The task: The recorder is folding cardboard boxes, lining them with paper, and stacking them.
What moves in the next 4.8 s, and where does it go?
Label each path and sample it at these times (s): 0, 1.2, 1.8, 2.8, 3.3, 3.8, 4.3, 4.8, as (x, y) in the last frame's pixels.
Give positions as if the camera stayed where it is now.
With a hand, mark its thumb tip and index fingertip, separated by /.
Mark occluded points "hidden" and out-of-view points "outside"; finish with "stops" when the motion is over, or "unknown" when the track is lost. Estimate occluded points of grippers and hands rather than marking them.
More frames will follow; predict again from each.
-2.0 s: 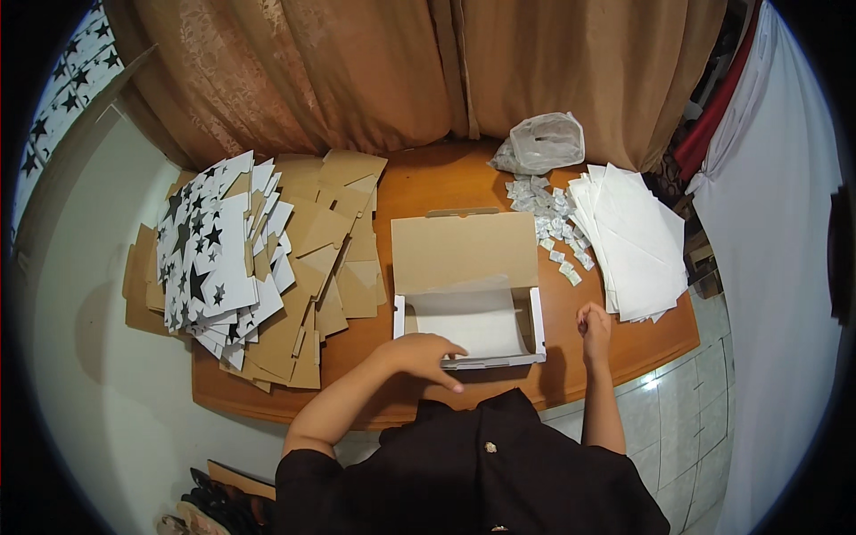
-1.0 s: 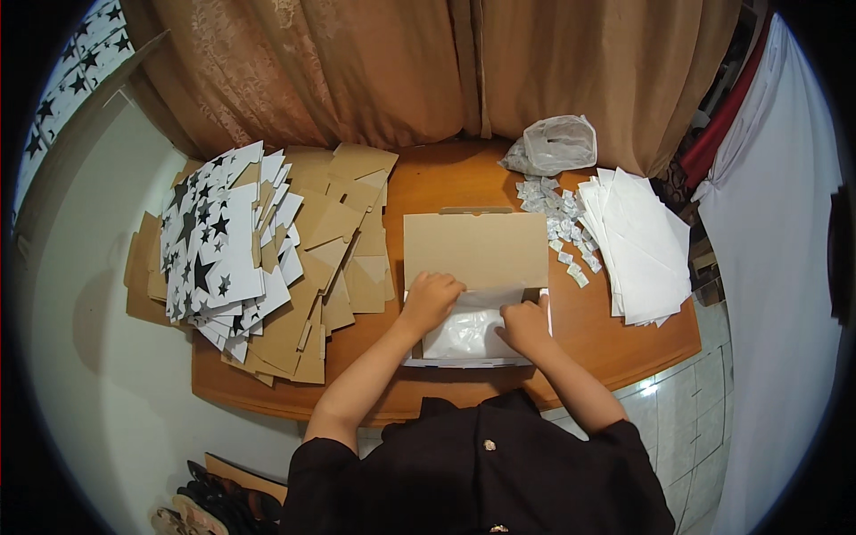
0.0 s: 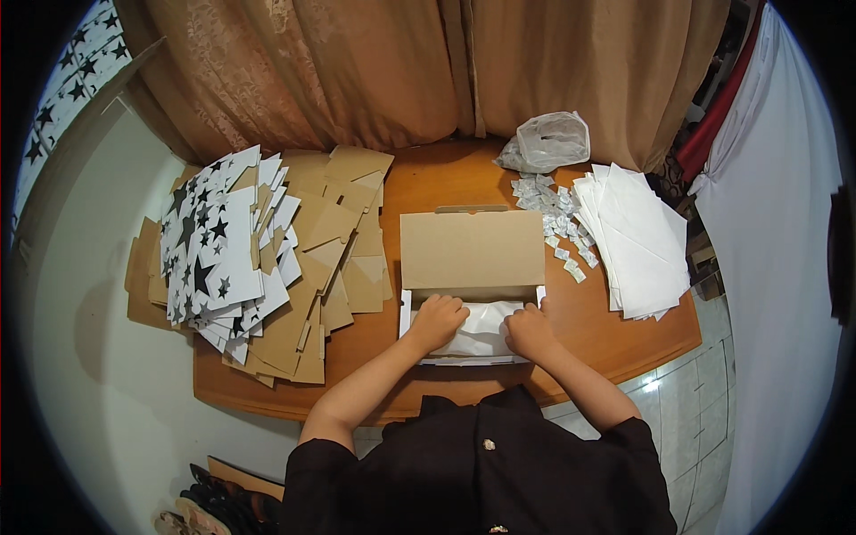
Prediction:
left hand: (458, 321)/(458, 320) (415, 260)/(413, 252) (446, 364)/(445, 354) (432, 346)/(428, 319) (448, 338)/(445, 320) (461, 334)/(445, 321) (464, 334)/(450, 316) (461, 329)/(449, 314)
right hand: (513, 336)/(516, 330) (545, 256)/(550, 250) (514, 338)/(527, 310) (498, 349)/(496, 333) (486, 347)/(483, 334) (480, 339)/(480, 332) (479, 337)/(481, 330) (488, 327)/(487, 318)

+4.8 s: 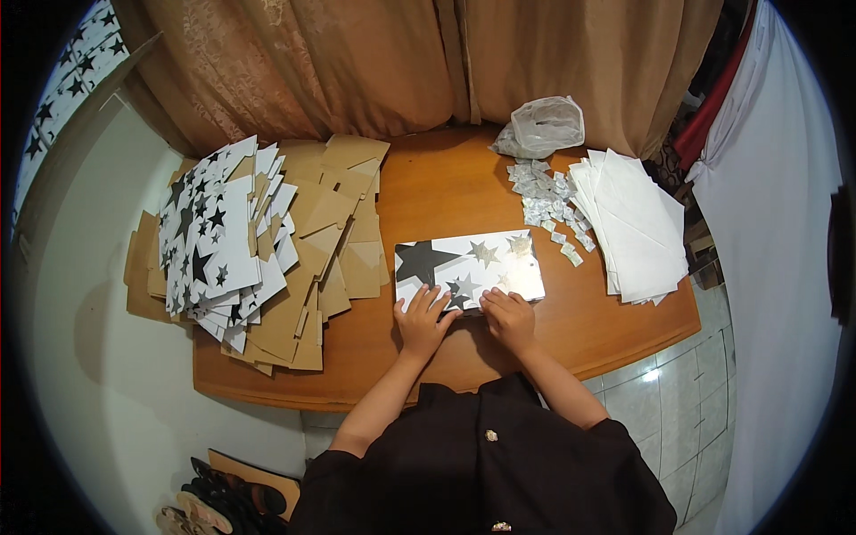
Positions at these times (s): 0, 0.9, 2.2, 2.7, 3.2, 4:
star-patterned shoe box: (468, 272) (467, 288) (88, 327) hidden hidden hidden
left hand: (458, 314)/(446, 299) (422, 303)/(401, 291) (238, 464)/(120, 466) unknown
right hand: (485, 311)/(484, 302) (518, 304)/(530, 301) (270, 438)/(215, 312) unknown

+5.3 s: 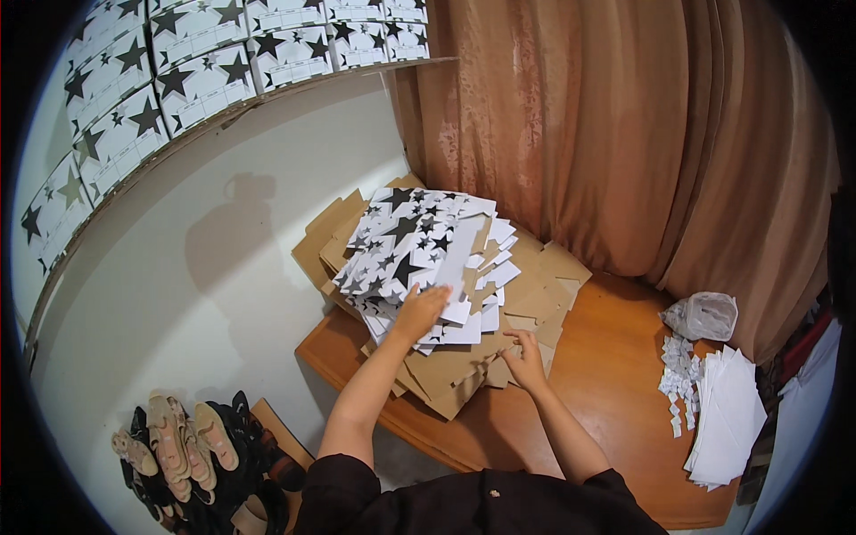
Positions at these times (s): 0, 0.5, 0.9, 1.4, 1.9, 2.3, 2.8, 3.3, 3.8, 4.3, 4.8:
star-patterned shoe box: (415, 251) (475, 219) (603, 348) (611, 404) (594, 398) (587, 414) (568, 433) (573, 441) (578, 440) (586, 438) (582, 446)
left hand: (440, 306)/(447, 290) (344, 232)/(360, 240) (499, 269)/(513, 277) (563, 326)/(571, 330) (550, 328)/(557, 335) (545, 342)/(556, 363) (538, 345)/(549, 356) (531, 357)/(536, 370) (538, 376)/(533, 388) (624, 379)/(626, 348) (559, 468)/(567, 449)
right hand: (502, 352)/(506, 335) (581, 336)/(598, 316) (710, 402)/(703, 380) (677, 459)/(672, 434) (657, 429)/(642, 419) (663, 431)/(644, 430) (641, 449)/(632, 449) (635, 454)/(631, 454) (632, 463)/(621, 465) (621, 463)/(650, 444) (646, 484)/(659, 473)

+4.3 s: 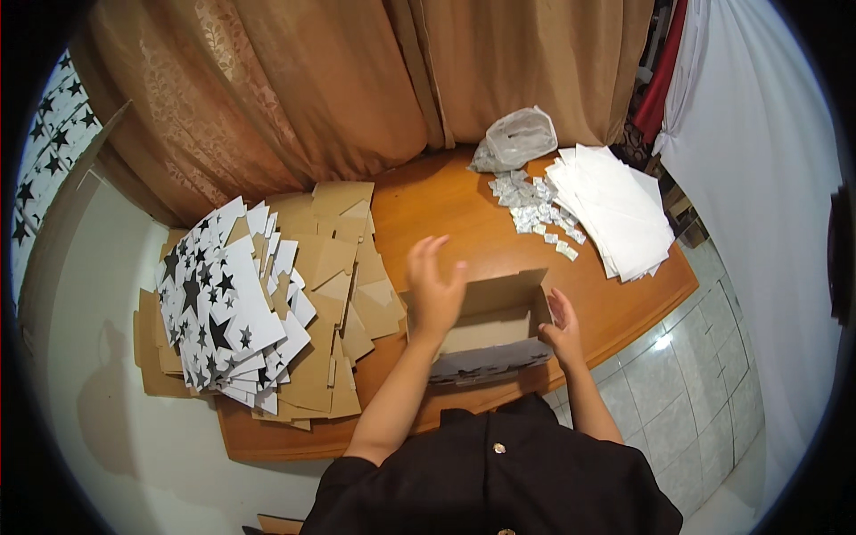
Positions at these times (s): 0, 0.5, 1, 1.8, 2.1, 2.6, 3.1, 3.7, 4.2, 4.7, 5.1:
star-patterned shoe box: (484, 332) (501, 326) (475, 318) (452, 327) (450, 332) (453, 334) (458, 334) (452, 330) (451, 336) (433, 311) (704, 210)
left hand: (464, 266)/(440, 238) (484, 378)/(477, 354) (440, 359)/(432, 347) (452, 394)/(469, 389) (410, 373)/(407, 356) (397, 357)/(384, 331) (424, 369)/(384, 322) (430, 374)/(393, 343) (407, 362)/(403, 351) (398, 347)/(354, 327) (535, 322)/(501, 294)
right hand: (538, 329)/(552, 291) (582, 323)/(586, 303) (547, 320)/(535, 316) (511, 337)/(517, 316) (508, 340)/(518, 308) (504, 352)/(511, 313) (504, 348)/(512, 311) (519, 367)/(516, 346) (521, 358)/(519, 336) (507, 345)/(505, 323) (559, 283)/(551, 260)

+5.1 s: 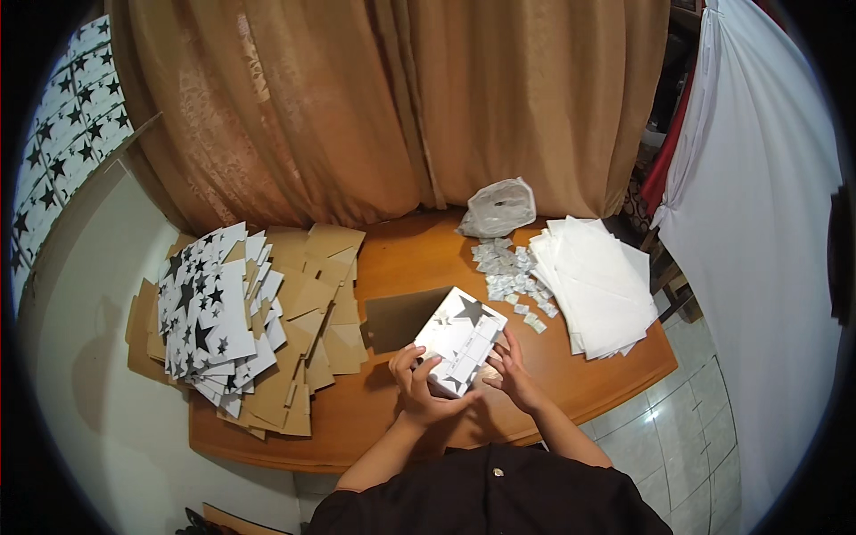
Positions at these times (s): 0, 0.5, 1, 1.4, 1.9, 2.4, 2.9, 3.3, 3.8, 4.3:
star-patterned shoe box: (452, 340) (606, 316) (583, 340) (531, 347) (521, 330) (576, 310) stops
white lining paper sheet: hidden hidden hidden (603, 290) (603, 290) (607, 284) (625, 297) (622, 276) (487, 346) (483, 366)
left hand: (471, 388)/(432, 358) (535, 381)/(527, 356) (516, 396)/(513, 386) (426, 391)/(405, 376) (423, 388)/(419, 372) (475, 364)/(471, 353) (584, 346)/(591, 325) (541, 285)/(537, 290) (413, 311)/(402, 311) (490, 378)/(496, 360)
right hand: (503, 354)/(507, 330) (586, 346)/(586, 329) (540, 315)/(537, 307) (523, 341)/(525, 309) (537, 349)/(536, 323) (588, 354)/(589, 338) (601, 342)/(603, 340) (643, 305)/(675, 283) (530, 356)/(535, 364) (536, 365)/(543, 360)

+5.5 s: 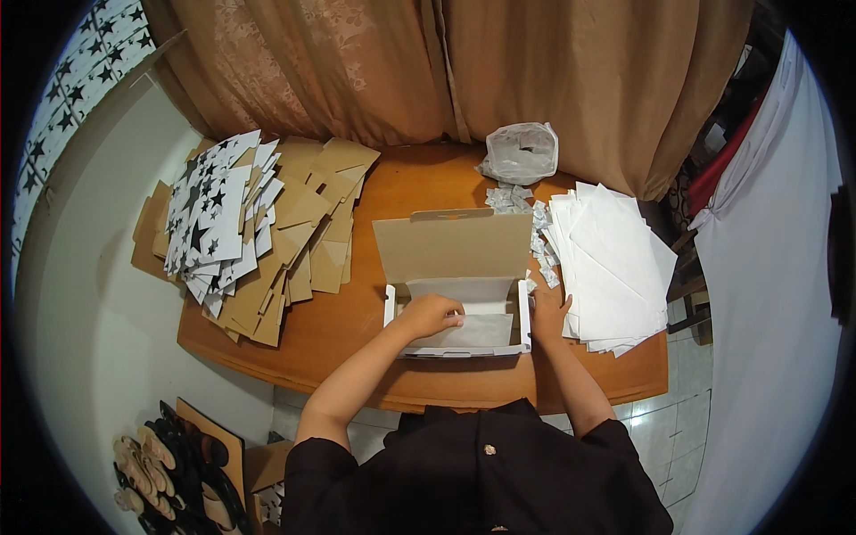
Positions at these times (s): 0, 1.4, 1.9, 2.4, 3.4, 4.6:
star-patterned shoe box: (455, 285) (455, 285) (457, 286) (455, 318) (459, 301) (455, 302)
small silica gel packet: hidden (471, 312) (452, 314) hidden hidden hidden
left hand: (464, 324)/(460, 319) (443, 338)/(448, 328) (393, 255)/(379, 235) (407, 365)/(392, 322) (426, 341)/(396, 321) (450, 348)/(451, 320)
right hand: (528, 311)/(533, 301) (485, 319)/(479, 314) (550, 239)/(549, 231) (512, 342)/(527, 322) (479, 350)/(486, 344) (470, 347)/(468, 339)

